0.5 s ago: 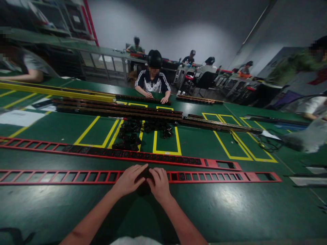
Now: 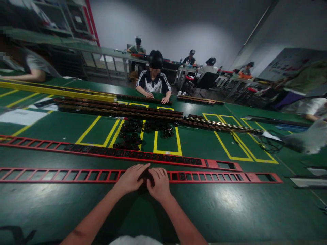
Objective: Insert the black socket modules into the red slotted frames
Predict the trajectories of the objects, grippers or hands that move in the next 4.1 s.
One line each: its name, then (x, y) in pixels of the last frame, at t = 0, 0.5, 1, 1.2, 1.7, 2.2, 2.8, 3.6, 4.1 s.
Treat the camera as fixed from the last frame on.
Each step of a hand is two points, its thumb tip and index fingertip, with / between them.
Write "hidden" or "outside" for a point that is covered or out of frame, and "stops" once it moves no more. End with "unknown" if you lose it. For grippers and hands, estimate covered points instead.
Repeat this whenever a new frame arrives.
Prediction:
left hand: (139, 178)/(150, 165) (139, 176)/(149, 166) (144, 176)/(148, 170) (145, 176)/(149, 168) (144, 176)/(148, 169) (145, 177)/(150, 168) (145, 180)/(151, 168) (145, 180)/(153, 171) (146, 179)/(153, 172)
right hand: (149, 179)/(147, 170) (152, 175)/(148, 171) (150, 178)/(146, 176) (150, 178)/(147, 176) (149, 177)/(146, 175) (151, 178)/(147, 175) (151, 179)/(149, 176) (153, 181)/(151, 178) (153, 182)/(151, 179)

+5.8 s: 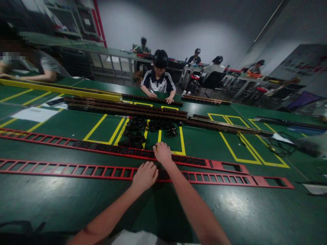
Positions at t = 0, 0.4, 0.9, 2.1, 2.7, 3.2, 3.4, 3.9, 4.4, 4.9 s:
black socket module: hidden hidden (142, 143) (162, 170) (162, 171) (162, 173) (160, 173) (146, 171) (141, 174) (145, 175)
left hand: (156, 170)/(155, 171) (155, 170)/(156, 169) (155, 170)/(156, 167) (157, 175)/(157, 170) (155, 178)/(158, 173) (155, 176)/(159, 166) (156, 176)/(159, 166) (145, 172)/(148, 165) (142, 175)/(146, 167) (145, 178)/(150, 169)
right hand: (154, 147)/(155, 146) (142, 151)/(145, 152) (140, 147)/(139, 141) (161, 169)/(161, 161) (163, 171)/(164, 166) (169, 175)/(168, 167) (163, 176)/(163, 170) (160, 176)/(157, 173) (163, 173)/(160, 172) (164, 171)/(160, 172)

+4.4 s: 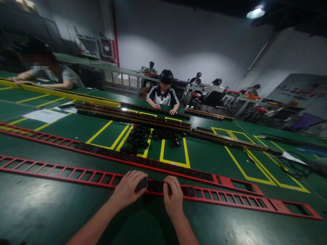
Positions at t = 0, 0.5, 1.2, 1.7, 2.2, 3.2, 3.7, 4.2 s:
left hand: (143, 186)/(148, 176) (146, 190)/(152, 179) (146, 186)/(150, 180) (147, 188)/(151, 181) (134, 154)/(136, 148) (148, 153)/(146, 151) (151, 153)/(150, 150) (164, 157)/(162, 154)

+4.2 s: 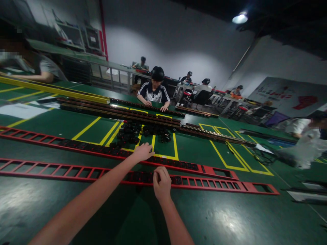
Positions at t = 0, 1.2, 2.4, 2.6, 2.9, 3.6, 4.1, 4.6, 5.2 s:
long red slotted frame: (138, 178) (138, 178) (138, 178) (138, 178) (137, 177) (144, 174) (149, 171) stops
black socket module: (151, 150) (131, 164) (131, 172) (130, 171) (132, 172) (138, 171) (141, 170) stops
left hand: (153, 150)/(152, 148) (132, 159)/(135, 157) (131, 172)/(131, 174) (130, 171)/(132, 173) (131, 170)/(131, 174) (141, 168)/(142, 171) (145, 174)/(148, 166) (147, 174)/(151, 166) (127, 144)/(128, 139)
right hand: (157, 172)/(153, 173) (157, 172)/(153, 173) (156, 172)/(153, 173) (156, 172)/(152, 173) (143, 182)/(145, 171) (149, 181)/(153, 170) (155, 178)/(158, 168) stops

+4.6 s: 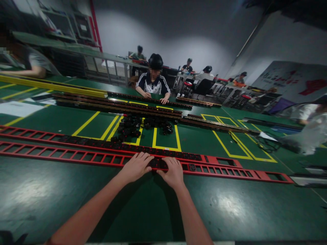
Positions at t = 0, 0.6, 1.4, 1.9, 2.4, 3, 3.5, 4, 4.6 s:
black socket module: hidden (128, 137) (128, 140) (139, 148) (143, 159) (139, 160) (140, 158) (138, 157) (139, 161)
left hand: (151, 167)/(154, 159) (130, 138)/(130, 133) (129, 139)/(130, 138) (141, 150)/(145, 143) (147, 162)/(149, 154) (144, 156)/(144, 158) (146, 158)/(145, 157) (142, 155)/(143, 154) (142, 159)/(144, 161)

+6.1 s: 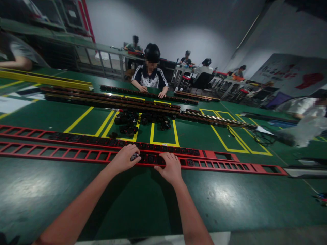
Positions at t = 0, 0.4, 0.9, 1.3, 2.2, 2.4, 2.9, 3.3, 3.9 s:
black socket module: (135, 157) (134, 156) (133, 157) (133, 157) (132, 155) (132, 155) (131, 153) (130, 152) (132, 154)

